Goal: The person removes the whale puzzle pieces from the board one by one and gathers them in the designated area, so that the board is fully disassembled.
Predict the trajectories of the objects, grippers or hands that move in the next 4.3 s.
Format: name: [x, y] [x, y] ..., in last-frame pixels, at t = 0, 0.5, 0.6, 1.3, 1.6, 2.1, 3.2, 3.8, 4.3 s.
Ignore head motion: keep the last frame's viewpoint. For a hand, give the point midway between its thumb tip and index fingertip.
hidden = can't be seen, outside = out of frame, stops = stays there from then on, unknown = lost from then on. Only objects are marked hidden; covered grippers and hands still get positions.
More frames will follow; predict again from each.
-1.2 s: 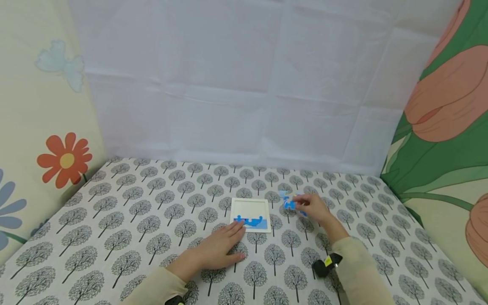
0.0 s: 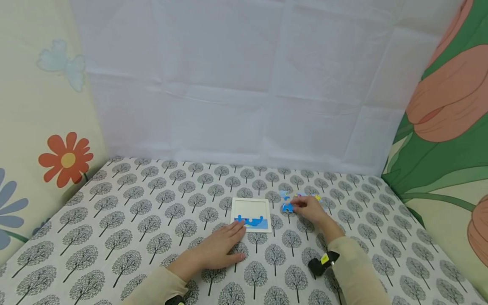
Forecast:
right hand: [275, 205] [275, 205] [275, 205] [274, 203] [275, 202] [268, 201] [249, 216] [246, 219] [246, 219]

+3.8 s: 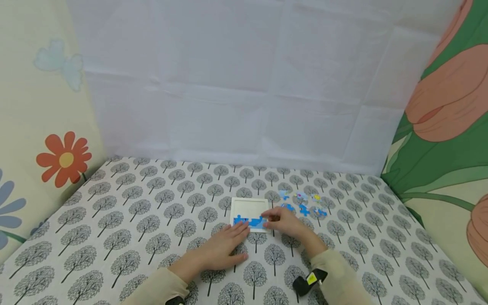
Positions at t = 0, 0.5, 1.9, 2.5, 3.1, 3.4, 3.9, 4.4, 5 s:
light blue corner puzzle piece: [260, 223] [260, 223] [260, 223] [260, 222] [261, 223] [261, 223] [262, 221] [264, 216] [277, 207]
right hand: [246, 219] [245, 219] [245, 218] [245, 218] [244, 220] [245, 220] [245, 219] [249, 213] [260, 206]

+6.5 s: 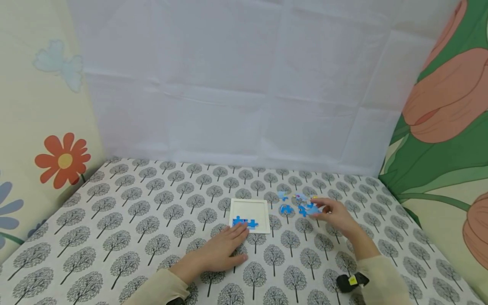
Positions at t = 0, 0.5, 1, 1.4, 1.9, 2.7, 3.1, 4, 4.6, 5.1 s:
light blue corner puzzle piece: [312, 208] [322, 212] [327, 217] [327, 220] [328, 225] stops
right hand: [294, 206] [304, 209] [309, 214] [310, 217] [309, 221] [308, 223] [307, 224] [307, 222] [309, 212] [298, 208]

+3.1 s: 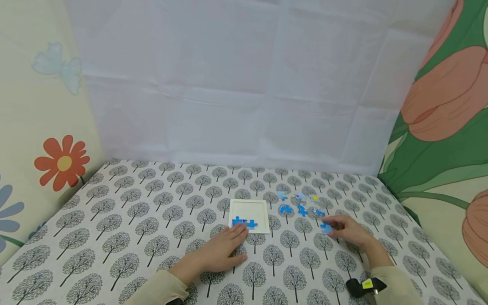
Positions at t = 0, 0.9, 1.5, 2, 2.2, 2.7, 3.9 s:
right hand: [307, 224] [307, 222] [308, 211] [298, 208] [291, 206] [267, 206] [244, 214]

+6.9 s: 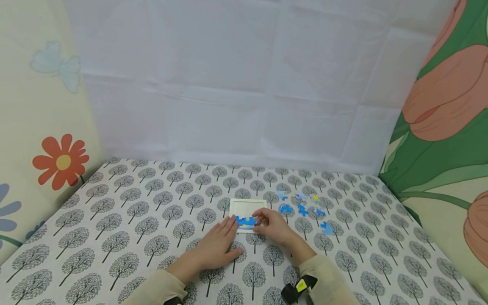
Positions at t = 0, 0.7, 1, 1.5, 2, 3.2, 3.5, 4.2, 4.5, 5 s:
blue and white puzzle piece: [249, 223] [249, 223] [249, 221] [250, 216] [254, 211] [293, 209] [297, 209] [305, 215] [307, 218] [309, 221]
right hand: [237, 221] [235, 220] [237, 218] [237, 213] [241, 209] [277, 207] [283, 208] [292, 214] [294, 216] [295, 219]

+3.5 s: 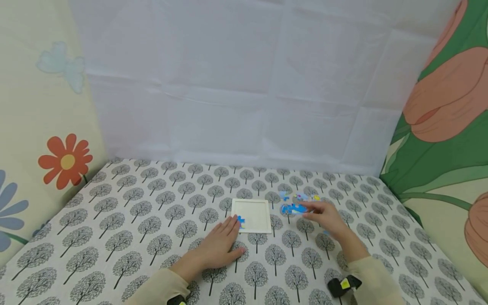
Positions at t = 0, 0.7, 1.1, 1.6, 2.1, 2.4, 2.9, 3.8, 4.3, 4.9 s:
blue and white puzzle piece: [299, 209] [307, 215] [309, 218] [311, 221] [311, 223] stops
right hand: [284, 208] [293, 214] [295, 216] [296, 219] [296, 221] [296, 222] [296, 222] [296, 221] [294, 218] [288, 212]

